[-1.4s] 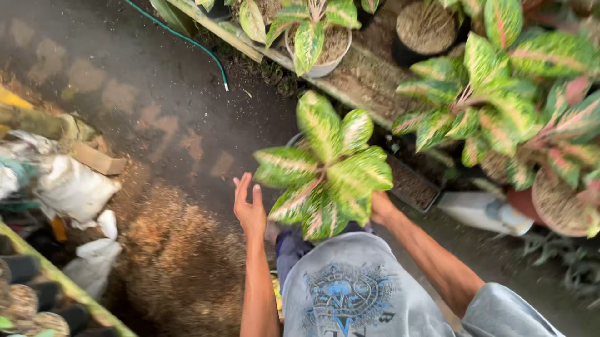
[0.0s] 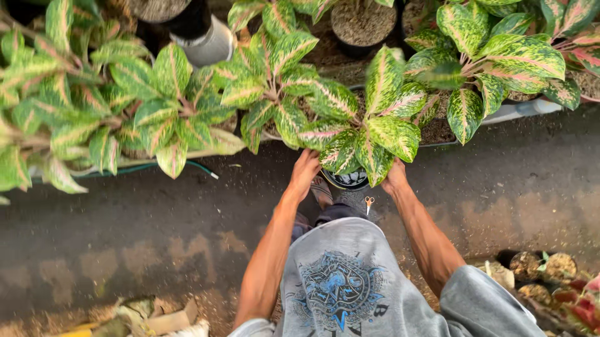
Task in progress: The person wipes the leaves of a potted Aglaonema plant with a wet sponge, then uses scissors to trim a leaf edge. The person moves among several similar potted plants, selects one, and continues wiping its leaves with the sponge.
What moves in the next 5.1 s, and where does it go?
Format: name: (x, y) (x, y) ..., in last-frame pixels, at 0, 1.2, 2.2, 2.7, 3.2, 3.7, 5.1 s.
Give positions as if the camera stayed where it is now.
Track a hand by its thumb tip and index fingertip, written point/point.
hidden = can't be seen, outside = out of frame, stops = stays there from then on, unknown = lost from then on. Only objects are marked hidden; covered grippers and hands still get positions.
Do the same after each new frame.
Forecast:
potted Aglaonema with narrower green and pink leaves: (359, 129) (378, 91) (368, 89) (370, 80) stops
left hand: (317, 161)/(315, 143) (351, 85)/(362, 85) (343, 91)/(349, 92) (337, 120)/(337, 121) (334, 126)/(331, 133) (333, 130)/(335, 132) (242, 203)/(245, 199)
right hand: (384, 150)/(379, 141) (389, 114)/(397, 110) (393, 108)/(410, 106) (407, 112)/(415, 108) (405, 80)/(411, 72) (409, 68)/(405, 65) (327, 177)/(331, 167)

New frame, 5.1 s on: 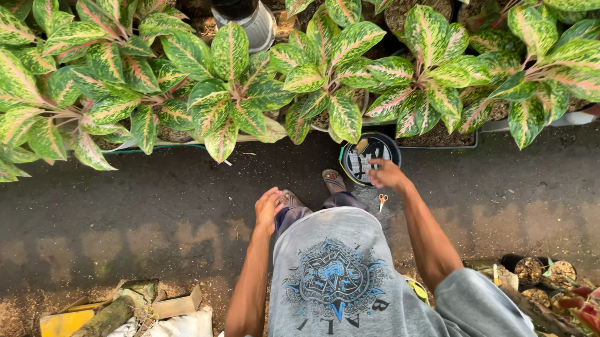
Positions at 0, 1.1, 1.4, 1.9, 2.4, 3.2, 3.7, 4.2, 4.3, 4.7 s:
broad-leaved Aglaonema in a black pot: (339, 7) (339, 7) (339, 7) (339, 7) (339, 7) (339, 7) outside outside outside outside
left hand: (277, 193)/(278, 188) (241, 215)/(241, 212) (242, 220)/(242, 217) (253, 219)/(251, 217) (262, 214)/(257, 214) (280, 227)/(274, 229) (276, 216)/(267, 219) (277, 226)/(269, 228) (278, 226)/(270, 227) (282, 228)/(273, 227)
right hand: (368, 172)/(369, 162) (360, 115)/(356, 112) (358, 111)/(356, 112) (357, 118)/(361, 119) (401, 18)/(394, 14) (365, 7)/(357, 11) (354, 17)/(351, 16) (348, 7)/(341, 16) (347, 5)/(344, 12) outside/(353, 7)

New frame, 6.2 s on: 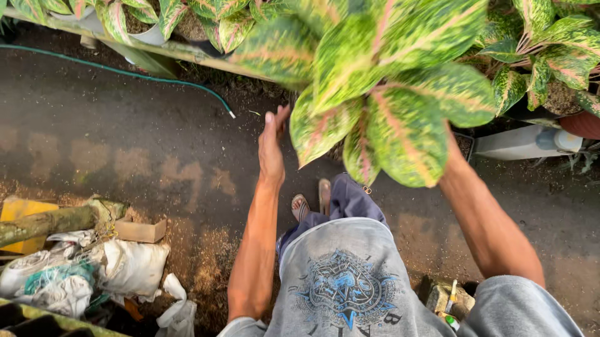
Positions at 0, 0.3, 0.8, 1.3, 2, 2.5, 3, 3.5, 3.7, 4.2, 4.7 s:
broad-leaved Aglaonema in a black pot: (380, 89) (357, 153) (402, 183) (383, 227) (349, 239) (343, 231) (317, 222) (314, 222) (314, 225) (314, 260) (329, 308)
left hand: (267, 115)/(288, 105) (279, 177)/(298, 164) (363, 226)/(355, 214) (363, 266)/(363, 256) (352, 283)/(356, 270) (351, 268)/(347, 254) (325, 252)/(320, 243) (318, 248)/(313, 243) (325, 248)/(321, 243) (329, 271)/(325, 267) (336, 321)/(339, 316)
right hand: (409, 96)/(387, 95) (395, 150)/(380, 143) (442, 170)/(433, 159) (420, 217)/(411, 209) (358, 222)/(348, 221) (349, 217)/(343, 219) (326, 211)/(325, 209) (327, 210)/(326, 209) (327, 211)/(327, 210) (322, 245)/(321, 244) (321, 293)/(324, 289)

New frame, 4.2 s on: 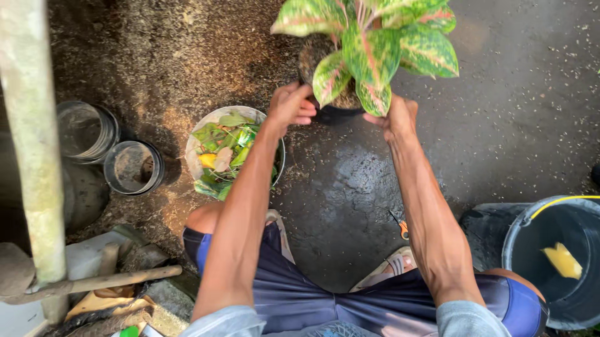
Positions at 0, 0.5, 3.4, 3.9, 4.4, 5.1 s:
broad-leaved Aglaonema in a black pot: (352, 54) (231, 47) (194, 18) (192, 18) (197, 22) (233, 5)
left hand: (310, 86)/(312, 88) (189, 56)/(199, 73) (194, 60)/(205, 64) (198, 60)/(203, 62) (195, 61)/(201, 65) (145, 18)/(154, 30)
right hand: (380, 87)/(374, 90) (273, 39)/(270, 61) unknown

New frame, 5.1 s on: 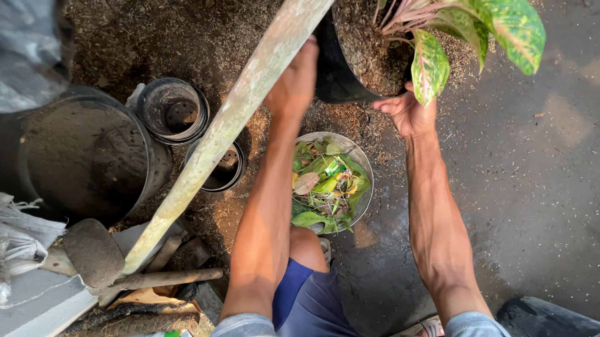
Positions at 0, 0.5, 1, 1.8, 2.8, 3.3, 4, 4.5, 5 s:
broad-leaved Aglaonema in a black pot: (384, 45) (380, 56) (395, 63) (437, 82) (508, 149) (542, 192) (505, 198) (488, 198) (488, 201)
left hand: (319, 44)/(307, 50) (277, 36)/(280, 23) (296, 32)/(300, 12) (345, 32)/(354, 18) (440, 88)/(424, 72) (497, 130)/(491, 114) (470, 226)/(484, 210) (480, 264)/(492, 259) (519, 226)/(536, 217)
right hand: (422, 75)/(404, 80) (407, 90)/(393, 78) (422, 91)/(420, 73) (453, 109)/(452, 89) (555, 190)/(519, 173) (570, 229)/(562, 207) (532, 222)/(518, 202) (525, 251)/(512, 233) (532, 251)/(534, 240)

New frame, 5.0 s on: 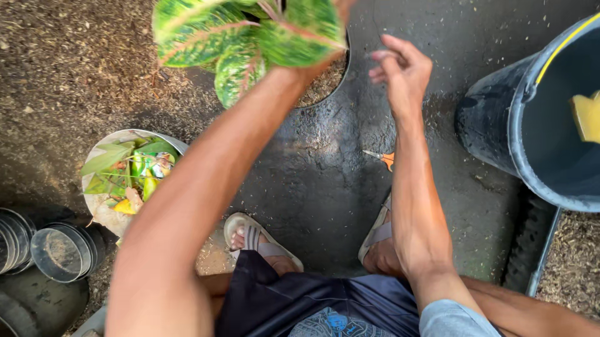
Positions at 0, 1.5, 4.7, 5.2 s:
right hand: (386, 55)/(386, 37) (331, 63)/(329, 56) (318, 69)/(310, 67) (344, 61)/(349, 53)

